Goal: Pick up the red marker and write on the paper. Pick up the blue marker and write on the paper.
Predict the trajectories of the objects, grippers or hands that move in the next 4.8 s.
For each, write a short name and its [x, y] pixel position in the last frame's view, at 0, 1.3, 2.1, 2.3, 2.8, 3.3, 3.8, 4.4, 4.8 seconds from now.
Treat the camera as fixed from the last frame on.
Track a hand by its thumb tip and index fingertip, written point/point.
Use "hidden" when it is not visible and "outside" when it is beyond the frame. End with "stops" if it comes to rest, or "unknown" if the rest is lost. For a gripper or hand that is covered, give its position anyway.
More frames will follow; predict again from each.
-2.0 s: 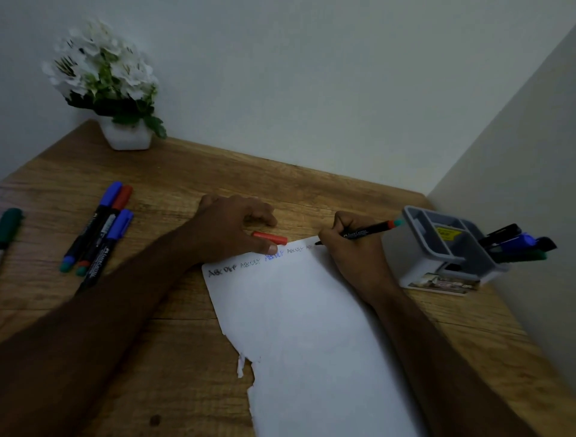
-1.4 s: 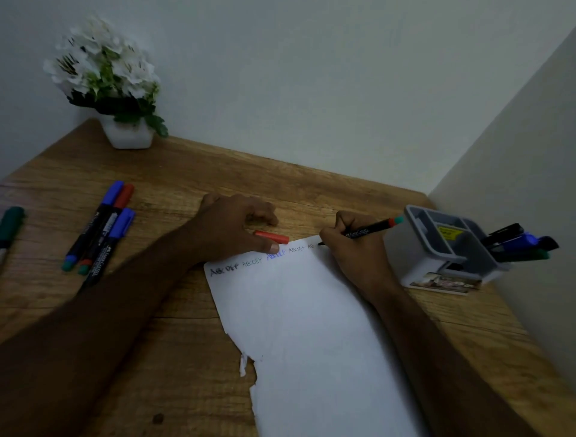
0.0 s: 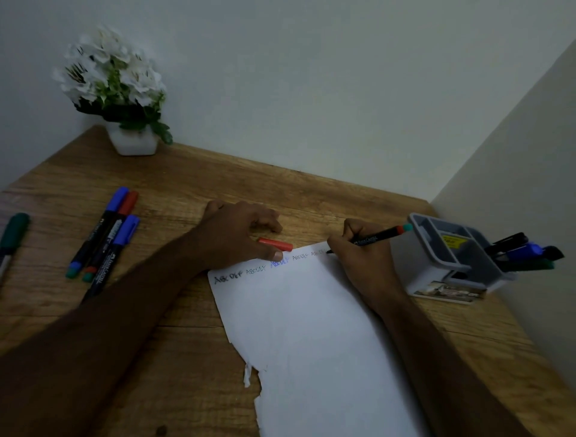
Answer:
red marker with black barrel: [373, 239] [367, 235] [350, 233] [346, 233] [346, 235] [342, 204] [479, 199] [500, 230] hidden
red marker cap: [276, 244] [284, 213] [300, 228] [302, 230] [305, 232] [305, 201] [457, 168] [507, 205] hidden
left hand: [284, 252]/[285, 224] [282, 210]/[289, 206] [296, 226]/[304, 226] [298, 228]/[307, 229] [302, 228]/[310, 234] [302, 207]/[310, 195] [459, 173]/[460, 157] [510, 206]/[516, 188] [460, 207]/[460, 198]
right hand: [333, 239]/[350, 251] [342, 225]/[346, 226] [324, 228]/[321, 233] [319, 227]/[317, 230] [319, 234]/[319, 232] [344, 241]/[349, 246] [377, 274]/[364, 270] [376, 270]/[365, 266] [383, 277]/[370, 267]

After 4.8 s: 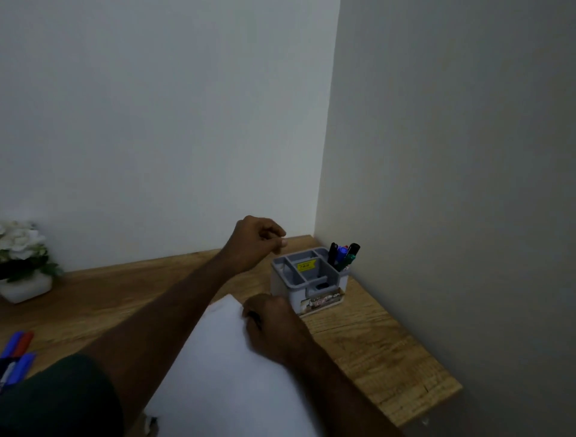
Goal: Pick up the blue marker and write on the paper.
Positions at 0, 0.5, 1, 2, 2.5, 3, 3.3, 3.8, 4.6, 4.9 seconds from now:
blue marker with black barrel: [13, 380] outside outside [151, 322] [160, 309] [173, 307] [148, 324] [136, 327] [125, 331] [128, 330]
blue marker cap: [22, 368] hidden hidden [164, 307] [148, 316] [141, 321] [143, 321] [145, 322] stops
left hand: [283, 243]/[282, 237] [122, 311]/[116, 318] outside [150, 308]/[157, 304] [137, 314]/[140, 310] [145, 330]/[141, 308] [144, 328]/[144, 309] [132, 342]/[149, 310] stops
right hand: [253, 313]/[245, 309] [173, 309]/[166, 307] outside/[0, 377] [153, 315]/[166, 312] [188, 293]/[173, 280] [165, 290]/[171, 300] [132, 334]/[137, 342] [126, 336]/[132, 347] [120, 337]/[127, 349] [124, 338]/[126, 349]

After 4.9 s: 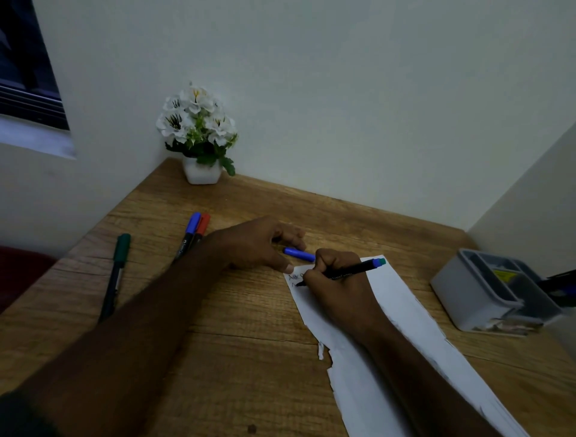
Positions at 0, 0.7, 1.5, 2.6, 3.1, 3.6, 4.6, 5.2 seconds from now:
blue marker with black barrel: [344, 271] [342, 272] [346, 270] [349, 270] [351, 269] [352, 268] [351, 267] [385, 256]
left hand: [292, 270]/[309, 245] [293, 268]/[310, 245] [292, 269]/[309, 245] [293, 269]/[310, 245] [291, 269]/[309, 246] [293, 269]/[311, 245] [292, 269]/[309, 245] [297, 254]/[304, 242]
right hand: [302, 267]/[316, 284] [301, 265]/[316, 282] [302, 264]/[311, 284] [308, 265]/[315, 280] [307, 263]/[320, 282] [310, 264]/[323, 281] [313, 264]/[322, 278] [349, 247]/[355, 254]

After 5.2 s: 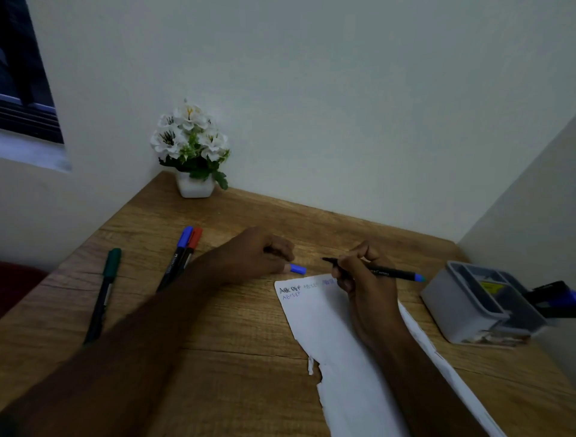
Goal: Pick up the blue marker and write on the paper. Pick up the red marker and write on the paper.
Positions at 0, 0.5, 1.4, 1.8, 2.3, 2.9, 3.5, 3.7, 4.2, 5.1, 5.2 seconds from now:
blue marker with black barrel: [374, 269] [362, 269] [352, 262] [345, 258] [323, 236] [451, 238] [456, 274] [471, 286] [457, 272] stops
blue marker cap: [295, 268] [297, 246] [314, 257] [311, 250] [298, 228] [438, 214] [457, 255] [478, 273] [454, 259] stops
red marker with black barrel: [184, 259] [184, 259] [184, 259] [184, 259] [184, 259] [184, 259] [184, 259] [184, 259] [184, 259] [193, 273] [202, 259]
left hand: [289, 267]/[296, 255] [294, 242]/[304, 235] [312, 249]/[309, 265] [311, 246]/[315, 247] [310, 233]/[310, 224] [481, 221]/[478, 213] [504, 266]/[513, 252] [523, 297]/[530, 272] [396, 275]/[398, 276] [157, 242]/[160, 254] [165, 236]/[168, 249]
right hand: [339, 260]/[345, 268] [348, 258]/[347, 271] [339, 247]/[347, 267] [336, 249]/[340, 258] [387, 273]/[392, 271] [463, 341]/[467, 343] [456, 340]/[464, 343] [459, 342]/[464, 345] [439, 320]/[444, 326] [189, 264]/[191, 257] [198, 263]/[205, 246]

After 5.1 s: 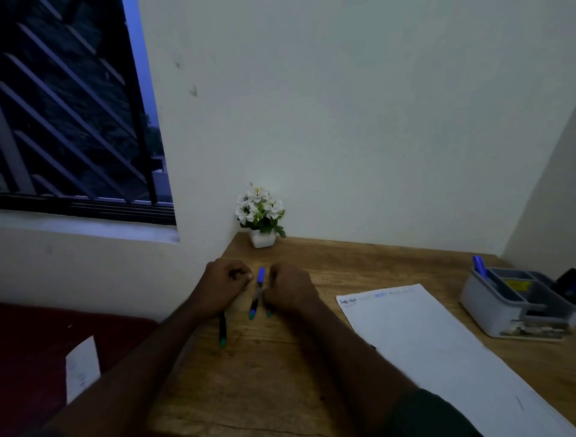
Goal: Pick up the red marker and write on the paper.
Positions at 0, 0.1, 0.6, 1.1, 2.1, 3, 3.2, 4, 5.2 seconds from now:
red marker with black barrel: [271, 297] [275, 288] [359, 282] [380, 259] [401, 291] stops
red marker cap: [274, 274] [274, 274] [350, 272] [338, 267] [346, 292] stops
left hand: [249, 276]/[253, 282] [253, 272]/[257, 278] [346, 268]/[354, 263] [336, 259]/[340, 268] [353, 294]/[346, 273] stops
right hand: [268, 290]/[269, 285] [274, 290]/[277, 277] [351, 275]/[354, 283] [386, 268]/[370, 247] [369, 293]/[378, 303] [366, 292]/[380, 302] [366, 293]/[377, 302] [367, 291]/[382, 301] [370, 291]/[384, 301]

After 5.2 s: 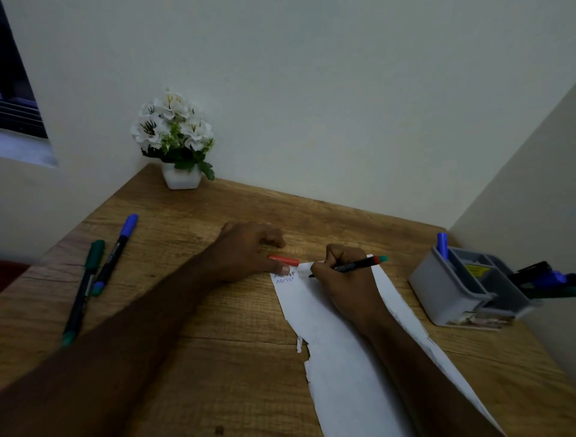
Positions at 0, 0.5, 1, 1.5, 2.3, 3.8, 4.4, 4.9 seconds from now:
red marker with black barrel: [350, 267] [351, 266] [357, 264] [356, 265] [358, 264] [358, 263] [367, 261] [359, 259]
red marker cap: [284, 260] [284, 260] [284, 260] [285, 261] [285, 260] [285, 260] [290, 250] [304, 249]
left hand: [291, 267]/[287, 239] [290, 267]/[286, 239] [290, 267]/[287, 238] [291, 267]/[287, 239] [291, 267]/[287, 239] [290, 266]/[286, 238] [295, 250]/[293, 244] [302, 248]/[308, 246]
right hand: [313, 264]/[328, 279] [314, 265]/[327, 277] [322, 266]/[335, 276] [323, 265]/[339, 276] [325, 262]/[340, 273] [326, 262]/[341, 273] [340, 254]/[337, 260] [336, 252]/[338, 257]

